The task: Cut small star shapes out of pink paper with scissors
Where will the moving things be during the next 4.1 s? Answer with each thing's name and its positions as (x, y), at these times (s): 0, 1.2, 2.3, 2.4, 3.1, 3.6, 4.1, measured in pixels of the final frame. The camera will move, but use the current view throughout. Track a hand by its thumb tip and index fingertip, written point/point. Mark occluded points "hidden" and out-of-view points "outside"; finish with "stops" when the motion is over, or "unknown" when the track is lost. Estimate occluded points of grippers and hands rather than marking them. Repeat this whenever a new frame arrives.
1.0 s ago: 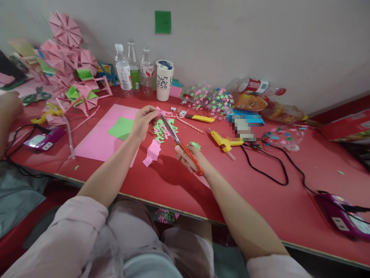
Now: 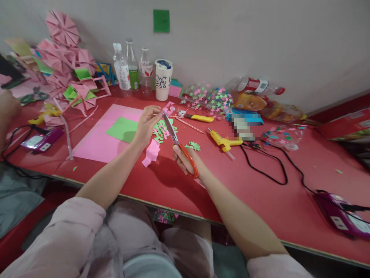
orange-handled scissors: (177, 144) (178, 144) (225, 130) (221, 130) (201, 132) (197, 133) (195, 133)
small pink paper star: (162, 113) (164, 115) (184, 151) stops
jagged pink paper offcut: (169, 108) (171, 110) (200, 133) (200, 133) (170, 135) (167, 132) (164, 128)
left hand: (161, 114)/(161, 116) (163, 117)/(161, 119) (184, 147)/(185, 151) (181, 141)/(183, 144) (166, 137)/(167, 133) (161, 132)/(158, 128) (159, 132)/(156, 127)
right hand: (171, 145)/(177, 159) (168, 145)/(178, 157) (205, 130)/(209, 142) (202, 130)/(207, 141) (188, 135)/(193, 143) (184, 137)/(190, 144) (183, 138)/(187, 145)

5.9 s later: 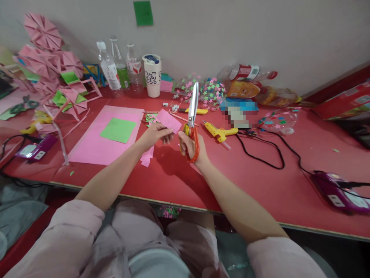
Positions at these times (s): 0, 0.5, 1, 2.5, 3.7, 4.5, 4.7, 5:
orange-handled scissors: (191, 126) (172, 138) stops
rectangular pink paper strip: (169, 121) (142, 101) (143, 102) (143, 102) (143, 105) stops
left hand: (175, 130)/(172, 136) (151, 107)/(151, 113) (153, 107)/(155, 114) (152, 109)/(153, 115) (144, 102)/(146, 112) (150, 109)/(151, 116) stops
right hand: (179, 130)/(183, 140) (163, 145)/(176, 151) (164, 141)/(173, 152) (165, 140)/(174, 151) (169, 139)/(175, 151) (165, 140)/(175, 151) stops

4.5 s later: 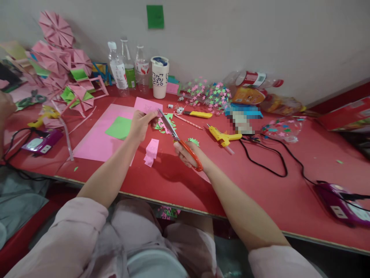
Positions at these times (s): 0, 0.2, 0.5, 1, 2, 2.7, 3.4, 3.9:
rectangular pink paper strip: (149, 107) (149, 106) (149, 107) (153, 109) (157, 114) (156, 112) (149, 102) (150, 101)
left hand: (157, 110)/(158, 117) (157, 111)/(158, 116) (156, 110)/(157, 117) (157, 107)/(158, 112) (164, 112)/(164, 124) (163, 110)/(161, 125) (156, 109)/(155, 112) (156, 110)/(157, 113)

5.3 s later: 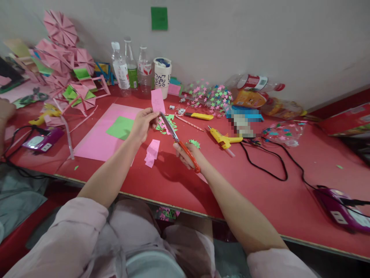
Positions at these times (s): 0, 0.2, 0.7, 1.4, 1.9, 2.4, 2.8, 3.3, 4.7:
left hand: (159, 112)/(157, 116) (159, 112)/(157, 117) (157, 111)/(156, 117) (159, 113)/(158, 117) (160, 113)/(157, 118) (163, 114)/(160, 120) (162, 115)/(159, 121) (164, 116)/(161, 122) (159, 109)/(158, 115)

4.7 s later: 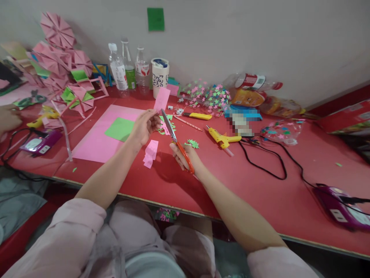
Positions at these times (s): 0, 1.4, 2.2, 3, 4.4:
rectangular pink paper strip: (162, 100) (164, 107) (165, 109) (165, 110) (166, 102)
left hand: (157, 109)/(156, 115) (155, 113)/(154, 116) (155, 112)/(153, 116) (154, 112)/(153, 117) (158, 117)/(155, 123)

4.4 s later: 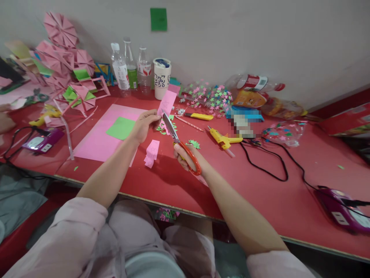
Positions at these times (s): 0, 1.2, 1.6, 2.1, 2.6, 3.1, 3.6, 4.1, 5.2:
rectangular pink paper strip: (168, 102) (170, 102) (168, 111) (168, 116) (171, 121) (167, 128) stops
left hand: (160, 117)/(156, 123) (160, 113)/(159, 119) (157, 109)/(156, 117) (156, 110)/(154, 115) (158, 111)/(157, 117) stops

